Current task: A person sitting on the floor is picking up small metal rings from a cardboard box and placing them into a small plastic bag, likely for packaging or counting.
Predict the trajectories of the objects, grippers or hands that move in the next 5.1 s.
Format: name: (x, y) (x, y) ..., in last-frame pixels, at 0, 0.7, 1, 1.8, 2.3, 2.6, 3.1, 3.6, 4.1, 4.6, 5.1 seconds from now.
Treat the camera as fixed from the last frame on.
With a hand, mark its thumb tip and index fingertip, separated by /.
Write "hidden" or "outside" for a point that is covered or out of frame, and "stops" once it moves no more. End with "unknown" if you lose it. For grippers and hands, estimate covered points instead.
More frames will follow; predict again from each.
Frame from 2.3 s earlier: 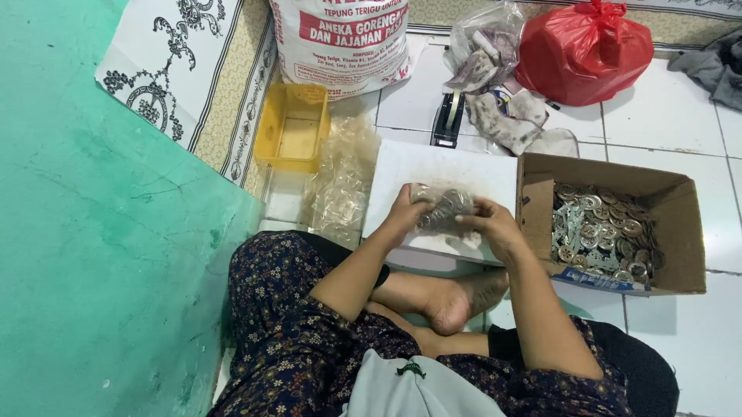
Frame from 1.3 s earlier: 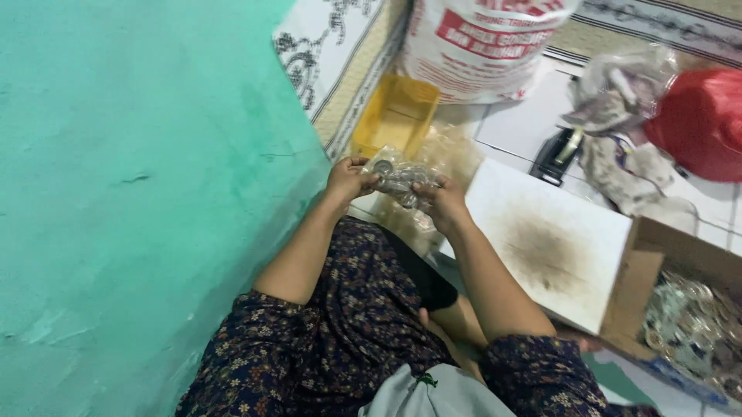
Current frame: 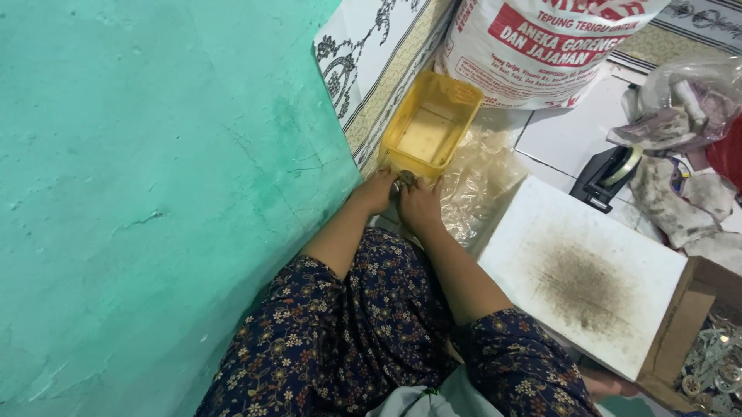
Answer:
handful of silver metal rings: hidden hidden hidden hidden hidden hidden hidden (736, 372) outside (610, 294) (572, 264)
left hand: (379, 197)/(397, 172) (398, 194)/(401, 192) (490, 221)/(498, 212) (736, 388)/outside (730, 386)/outside (727, 381)/(730, 368) (741, 362)/(731, 357) outside/(735, 355) (739, 372)/(728, 346) (628, 320)/(618, 284) (555, 249)/(556, 232)
right hand: (403, 193)/(401, 188) (406, 194)/(405, 182) (491, 218)/(497, 202) outside outside outside outside outside outside (626, 304)/(633, 295) (602, 275)/(615, 262)

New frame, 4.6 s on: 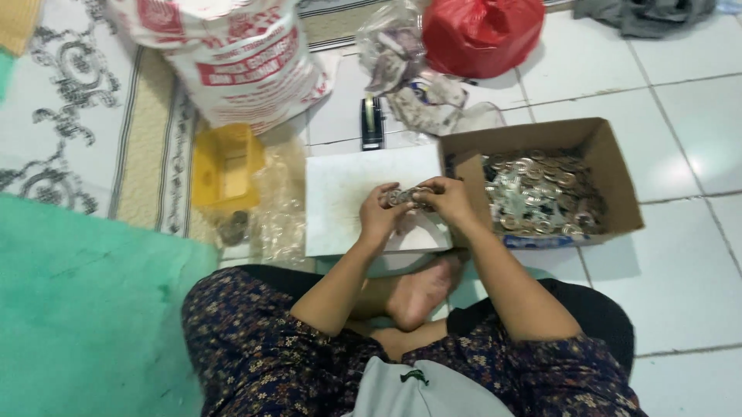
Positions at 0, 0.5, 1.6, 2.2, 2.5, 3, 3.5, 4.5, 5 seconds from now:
handful of silver metal rings: (402, 197) (369, 193) stops
handful of silver metal rings: hidden hidden hidden hidden (528, 198) (533, 196) (450, 181) (388, 199) (359, 207)
left hand: (413, 206)/(398, 187) (344, 192)/(338, 181) (508, 214)/(512, 211) (525, 217)/(522, 213) (514, 196)/(507, 189) (529, 193)/(517, 187) (450, 185)/(440, 174) (383, 179)/(383, 169) (513, 199)/(520, 192)
right hand: (413, 196)/(418, 187) (389, 188)/(394, 173) (543, 219)/(539, 213) (538, 231)/(534, 221) (544, 210)/(550, 197) (546, 193)/(550, 186) (454, 183)/(460, 171) (432, 183)/(430, 172) (552, 214)/(553, 204)

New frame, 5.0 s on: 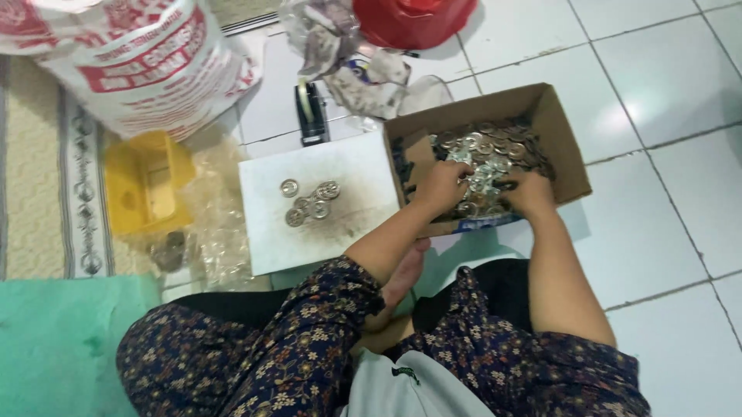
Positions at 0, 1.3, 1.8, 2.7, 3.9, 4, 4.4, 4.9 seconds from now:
handful of silver metal rings: hidden (481, 176) (469, 166) (321, 193) (310, 212) stops
left hand: (465, 183)/(471, 175) (471, 168)/(473, 166) (471, 163)/(459, 163) (311, 203)/(298, 179) (469, 191)/(474, 182) (465, 195)/(472, 191) (459, 201)/(462, 189) (466, 182)/(464, 173)
right hand: (505, 192)/(505, 181) (486, 175)/(495, 164) (483, 184)/(482, 166) (331, 191)/(335, 180) (502, 190)/(500, 180) (501, 197)/(494, 187) (486, 205)/(486, 199) (488, 186)/(494, 177)

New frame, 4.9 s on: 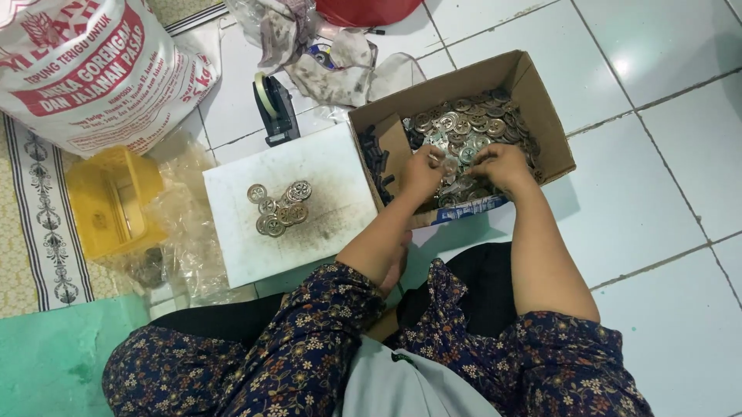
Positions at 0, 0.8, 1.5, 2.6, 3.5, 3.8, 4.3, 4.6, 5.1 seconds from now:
handful of silver metal rings: (446, 164) (444, 163) (452, 159) (320, 193) (292, 211) (283, 216) stops
left hand: (443, 168)/(441, 159) (442, 168)/(437, 149) (456, 163)/(448, 144) (315, 203)/(303, 184) (303, 172)/(300, 161) (421, 159)/(425, 147) (451, 159)/(459, 145) (451, 156)/(458, 144) (450, 161)/(450, 150)
right hand: (467, 171)/(473, 160) (470, 194)/(465, 184) (465, 157)/(470, 149) (339, 185)/(342, 173) (387, 165)/(389, 154) (490, 150)/(491, 142) (487, 151)/(491, 130) (475, 154)/(484, 139) (473, 154)/(470, 146)

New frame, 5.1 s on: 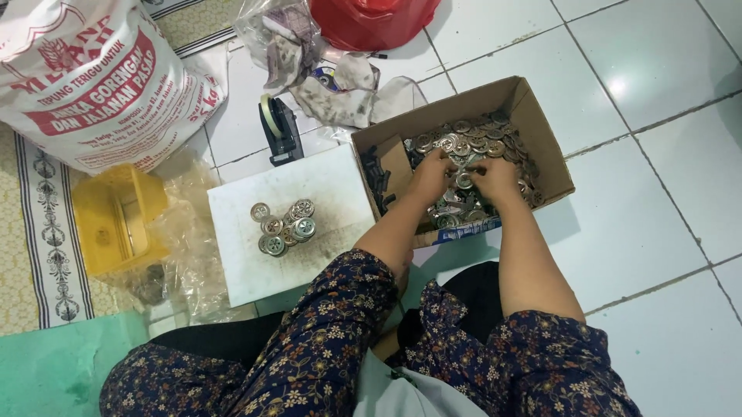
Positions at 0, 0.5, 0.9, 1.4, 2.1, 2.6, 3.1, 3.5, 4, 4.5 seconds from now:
handful of silver metal rings: (463, 176) (463, 170) (448, 169) (312, 225) (294, 235) stops
left hand: (452, 182)/(453, 171) (461, 174)/(454, 163) (446, 172)/(433, 158) (307, 228)/(296, 218) (261, 229)/(256, 216) (414, 187)/(422, 176) (475, 164)/(481, 149) (472, 167)/(480, 152) (454, 166)/(464, 149) (470, 174)/(459, 168)
right hand: (475, 175)/(473, 168) (469, 174)/(472, 167) (457, 170)/(456, 157) (323, 217)/(323, 212) (329, 202)/(330, 187) (501, 165)/(506, 152) (501, 162)/(500, 141) (497, 161)/(501, 151) (483, 170)/(491, 161) (487, 160)/(494, 159)

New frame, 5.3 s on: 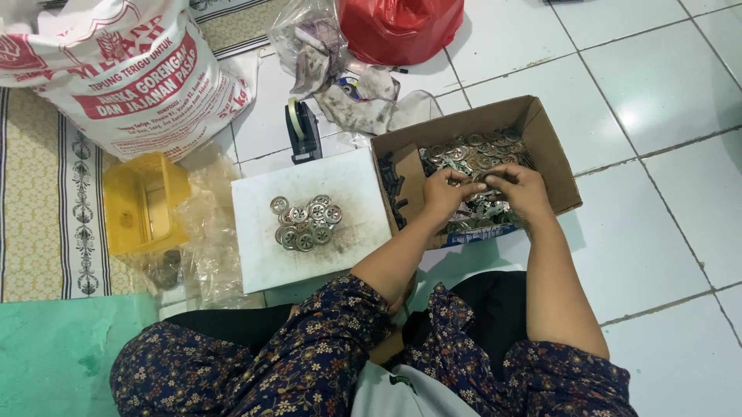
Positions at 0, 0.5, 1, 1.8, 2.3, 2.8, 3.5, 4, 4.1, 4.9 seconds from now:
handful of silver metal rings: (478, 181) (401, 192) (306, 214) (314, 219) stops
handful of silver metal rings: hidden hidden hidden hidden hidden hidden (501, 166) (507, 170) (505, 169) (430, 176)
left hand: (479, 184)/(465, 180) (387, 194)/(382, 184) (286, 221)/(285, 203) (425, 185)/(426, 175) (487, 182)/(490, 177) (491, 181)/(499, 175) (482, 163)/(479, 172) (501, 174)/(491, 168) (493, 172)/(486, 167) (425, 172)/(418, 166)
right hand: (488, 177)/(492, 171) (407, 196)/(411, 177) (312, 220)/(313, 203) (454, 188)/(451, 175) (522, 187)/(517, 175) (516, 184)/(514, 172) (524, 173)/(530, 166) (507, 175)/(515, 166) (508, 174)/(517, 165) (439, 171)/(444, 168)

